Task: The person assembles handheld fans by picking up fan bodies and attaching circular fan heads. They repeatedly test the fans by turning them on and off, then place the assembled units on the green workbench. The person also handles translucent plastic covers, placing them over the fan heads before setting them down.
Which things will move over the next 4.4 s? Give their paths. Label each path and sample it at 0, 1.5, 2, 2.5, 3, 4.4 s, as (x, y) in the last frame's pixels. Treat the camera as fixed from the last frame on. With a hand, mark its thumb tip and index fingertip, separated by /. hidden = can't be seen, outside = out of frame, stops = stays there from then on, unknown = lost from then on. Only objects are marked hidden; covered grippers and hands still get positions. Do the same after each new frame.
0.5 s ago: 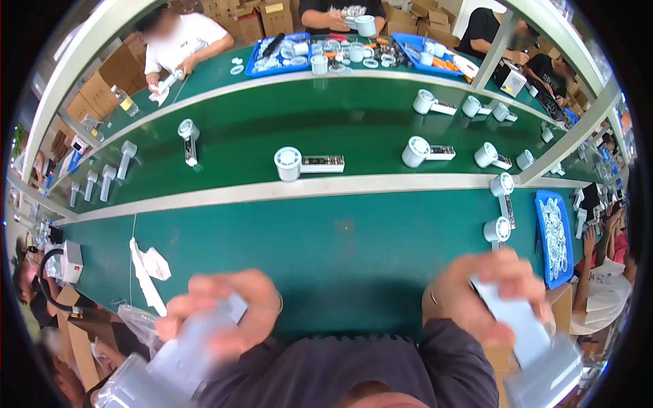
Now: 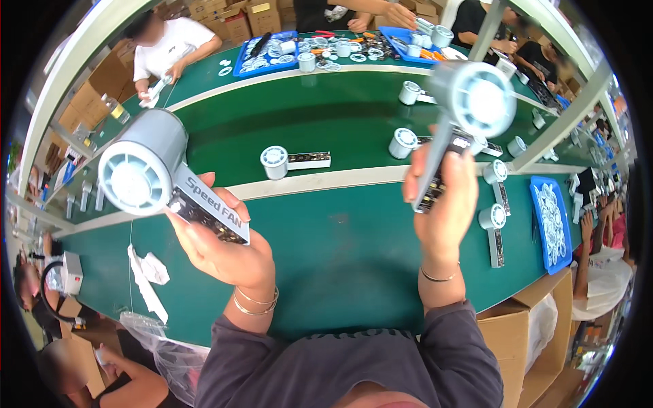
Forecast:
light blue handheld fan: (168, 184) (223, 130) (213, 135) stops
light blue handheld fan: (459, 122) (343, 114) (339, 109) (316, 110) stops
light blue handheld fan: (291, 161) (291, 161) (291, 161) (289, 159) (369, 238) (398, 226)
light blue handheld fan: (410, 143) (410, 143) (410, 143) (404, 145) (458, 173) (462, 196)
light blue handheld fan with display cover: (436, 34) (436, 34) (436, 34) (436, 34) (436, 34) (466, 163)
left hand: (187, 220)/(169, 183) (230, 143)/(228, 141) (233, 130)/(215, 124) (281, 171)/(272, 145) (350, 245)/(367, 215) (397, 183)/(420, 172)
right hand: (457, 154)/(433, 130) (335, 123)/(341, 128) (347, 113)/(353, 111) (415, 154)/(412, 139) (457, 193)/(467, 194) (412, 107)/(411, 103)

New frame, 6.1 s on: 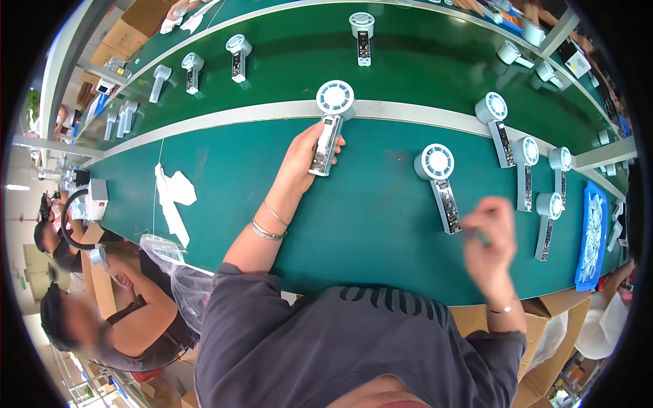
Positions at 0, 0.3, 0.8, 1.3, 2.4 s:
light blue handheld fan with display cover: (331, 120) (335, 117) (340, 127) (348, 171) (348, 183)
black tweezers: hidden (376, 231) (386, 209) hidden (377, 186)
left hand: (321, 124)/(337, 128) (327, 143)/(331, 122) (318, 158)/(325, 124) (310, 163)/(329, 161) (343, 149)/(348, 157)
right hand: (487, 225)/(483, 217) (389, 222)/(382, 208) (380, 213)/(392, 203) (357, 170)/(377, 136) (372, 186)/(375, 186)

